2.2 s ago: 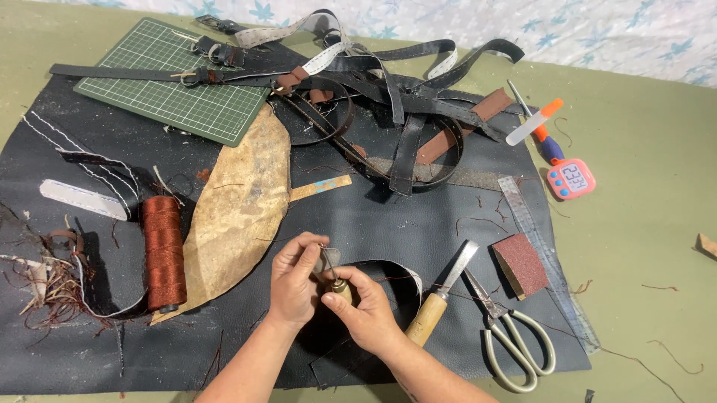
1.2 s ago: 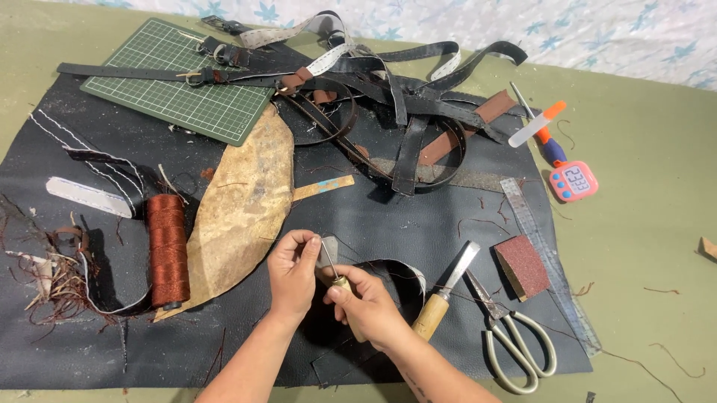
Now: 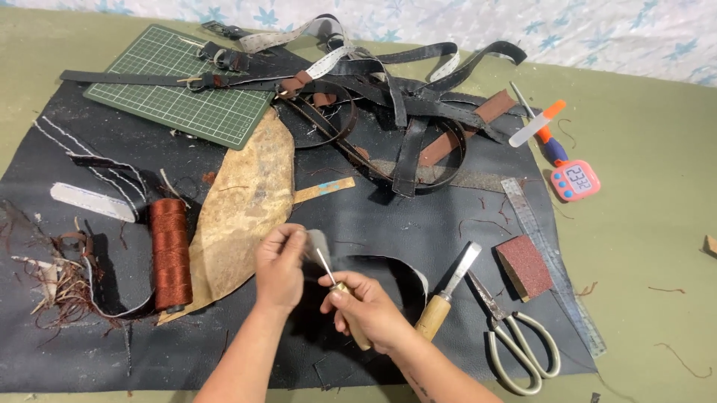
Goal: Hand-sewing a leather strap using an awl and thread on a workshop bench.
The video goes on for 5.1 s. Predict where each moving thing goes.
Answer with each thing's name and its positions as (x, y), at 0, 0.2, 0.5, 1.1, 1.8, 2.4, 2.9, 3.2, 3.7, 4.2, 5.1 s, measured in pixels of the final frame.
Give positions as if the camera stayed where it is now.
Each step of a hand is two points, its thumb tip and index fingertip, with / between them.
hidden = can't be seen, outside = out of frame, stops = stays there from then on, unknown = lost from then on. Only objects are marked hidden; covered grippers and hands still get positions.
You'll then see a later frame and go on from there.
wooden-handled awl: (344, 300) (347, 298) (347, 294) (348, 288) (356, 280) (358, 277) (360, 276) (361, 277) (363, 287) (416, 318) (489, 316)
length of brown thread: (482, 305) (479, 305) (480, 305) (481, 305) (482, 305) (482, 305) (482, 305) (482, 308) (475, 311) (383, 279) (412, 344)
left hand: (302, 234)/(304, 235) (305, 233)/(309, 234) (304, 232)/(305, 229) (308, 233)/(309, 231) (328, 243)/(329, 238) (343, 253)/(345, 252) (348, 262)/(352, 260) (340, 250)/(344, 255) (334, 245)/(338, 250) (334, 244)/(338, 247) (317, 258)/(322, 259)
right hand: (331, 293)/(321, 284) (333, 291)/(324, 280) (333, 295)/(328, 278) (336, 291)/(330, 276) (343, 281)/(341, 267) (346, 279)/(346, 262) (348, 280)/(349, 261) (349, 279)/(348, 262) (351, 288)/(350, 272) (404, 324)/(406, 296) (462, 313)/(463, 310)

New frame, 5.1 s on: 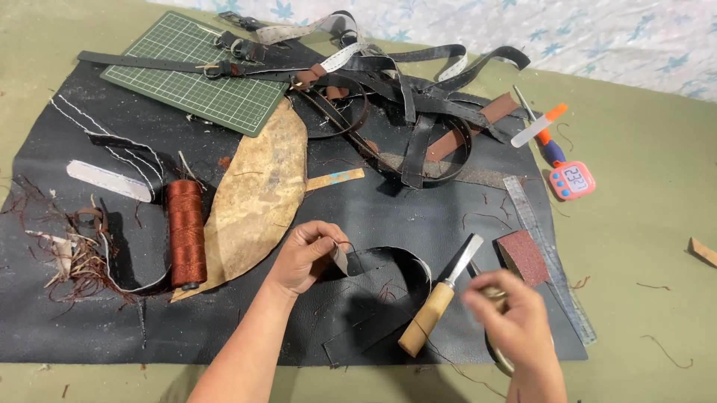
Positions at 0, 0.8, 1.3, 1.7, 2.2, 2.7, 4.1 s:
wooden-handled awl: (494, 299) (409, 258) (476, 256) (476, 240) (468, 238) (490, 238) (424, 275)
black leather strap with grey backing: (394, 254) (371, 262) (401, 260) (406, 259) (412, 256) (412, 258) (381, 271)
length of brown thread: (420, 325) (373, 247) (412, 251) (418, 241) (414, 236) (423, 241) (388, 250)
left hand: (335, 239)/(339, 241) (354, 248)/(352, 251) (360, 255)/(359, 258) (368, 276)/(370, 270) (362, 256)/(372, 259) (362, 269)/(367, 271) (369, 249)/(369, 249)
right hand: (469, 296)/(470, 293) (389, 244)/(386, 248) (452, 241)/(449, 244) (459, 220)/(450, 221) (452, 220)/(448, 222) (483, 217)/(473, 220) (412, 241)/(410, 249)

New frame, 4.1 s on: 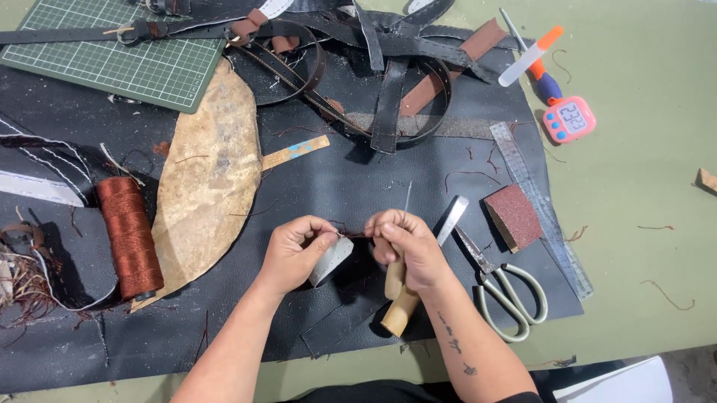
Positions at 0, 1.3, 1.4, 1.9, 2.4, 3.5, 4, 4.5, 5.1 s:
wooden-handled awl: (397, 260) (368, 247) (367, 248) (367, 245) (380, 240) (377, 246) (376, 239) (358, 245) (358, 245)
black leather strap with grey backing: (352, 257) (357, 296) (356, 296) (357, 293) (357, 276) (352, 277) (355, 278) (386, 241) (387, 247)
length of brown thread: (355, 234) (337, 245) (337, 245) (336, 239) (342, 236) (346, 238) (350, 238) (377, 230) (373, 241)
left hand: (335, 235)/(336, 233) (325, 239)/(335, 244) (325, 239)/(335, 245) (321, 234)/(328, 241) (337, 243)/(332, 239) (339, 257)/(339, 254) (338, 263)/(343, 256) (330, 255)/(346, 224) (331, 257)/(348, 227)
right hand: (380, 223)/(379, 232) (338, 250)/(339, 246) (337, 250)/(341, 248) (335, 252)/(339, 235) (347, 237)/(347, 233) (355, 232)/(354, 242) (355, 229)/(355, 237) (405, 237)/(426, 202) (500, 306)/(509, 286)

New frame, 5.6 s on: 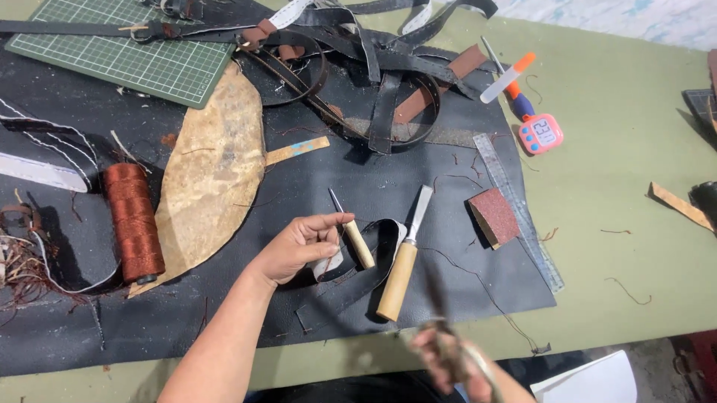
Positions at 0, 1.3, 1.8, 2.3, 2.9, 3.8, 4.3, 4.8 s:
large metal scissors: (444, 330) (379, 307) (381, 309) (381, 308) (490, 233) (490, 219) stops
length of brown thread: (426, 249) (438, 250) (441, 254) (453, 270) (453, 270) (334, 227) (445, 197) (490, 181)
left hand: (338, 250)/(354, 219) (346, 272)/(366, 246) (348, 272)/(368, 245) (365, 286)/(389, 259) (333, 240)/(332, 208) (319, 224)/(317, 223) (302, 212)/(301, 205) (313, 212)/(314, 197)
right hand: (485, 392)/(433, 344) (392, 343)/(370, 337) (393, 349)/(368, 334) (384, 364)/(362, 325) (477, 260)/(506, 245) (327, 242)/(322, 232) (464, 177)/(459, 180) (495, 179)/(490, 180)

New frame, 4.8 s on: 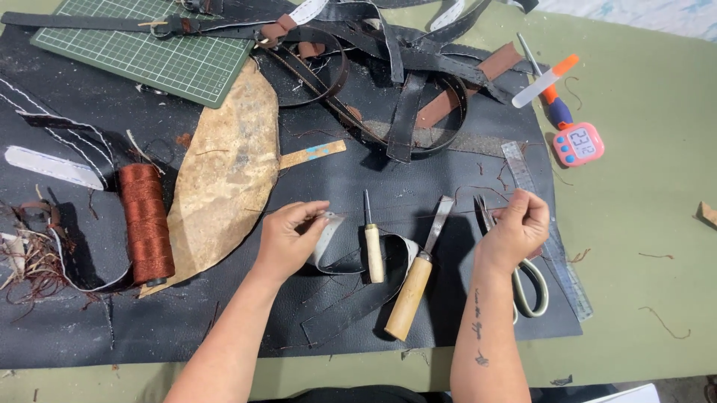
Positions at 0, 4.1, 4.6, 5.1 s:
black leather strap with grey backing: (394, 244) (183, 220) stops
length of brown thread: (519, 198) (661, 262) (535, 235) (498, 245)
left hand: (325, 221)/(328, 206) (49, 100)/(57, 90) (356, 194)/(359, 173) (463, 227)/(467, 232)
right hand: (523, 195)/(518, 195) (692, 263)/(691, 265) (534, 234)/(533, 232) (508, 257)/(514, 233)

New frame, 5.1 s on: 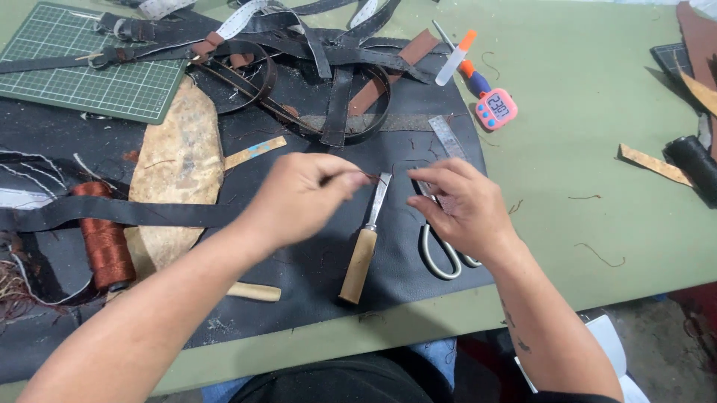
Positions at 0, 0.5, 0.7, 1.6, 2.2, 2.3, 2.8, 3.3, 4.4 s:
large metal scissors: (436, 227) (444, 220) (451, 240) (322, 322) (341, 311) (341, 318) (332, 317) (383, 285) (444, 238)
length of brown thread: (374, 177) (324, 147) (287, 152) (276, 198) (306, 214) (313, 218) (335, 260) (330, 282) hidden
left hand: (355, 172)/(365, 178) (307, 146)/(319, 147) (273, 154)/(290, 155) (264, 212)/(283, 215) (297, 238)/(310, 237) (300, 242)/(314, 246) (318, 265)/(305, 291) (313, 284)/(297, 304) outside
right hand: (411, 197)/(411, 175) (446, 254)/(459, 224) (442, 271)/(452, 252) (383, 356)/(305, 360) (412, 356)/(323, 351) (413, 364)/(322, 355) (406, 369)/(321, 356) (440, 337)/(362, 328) (387, 258)/(391, 237)

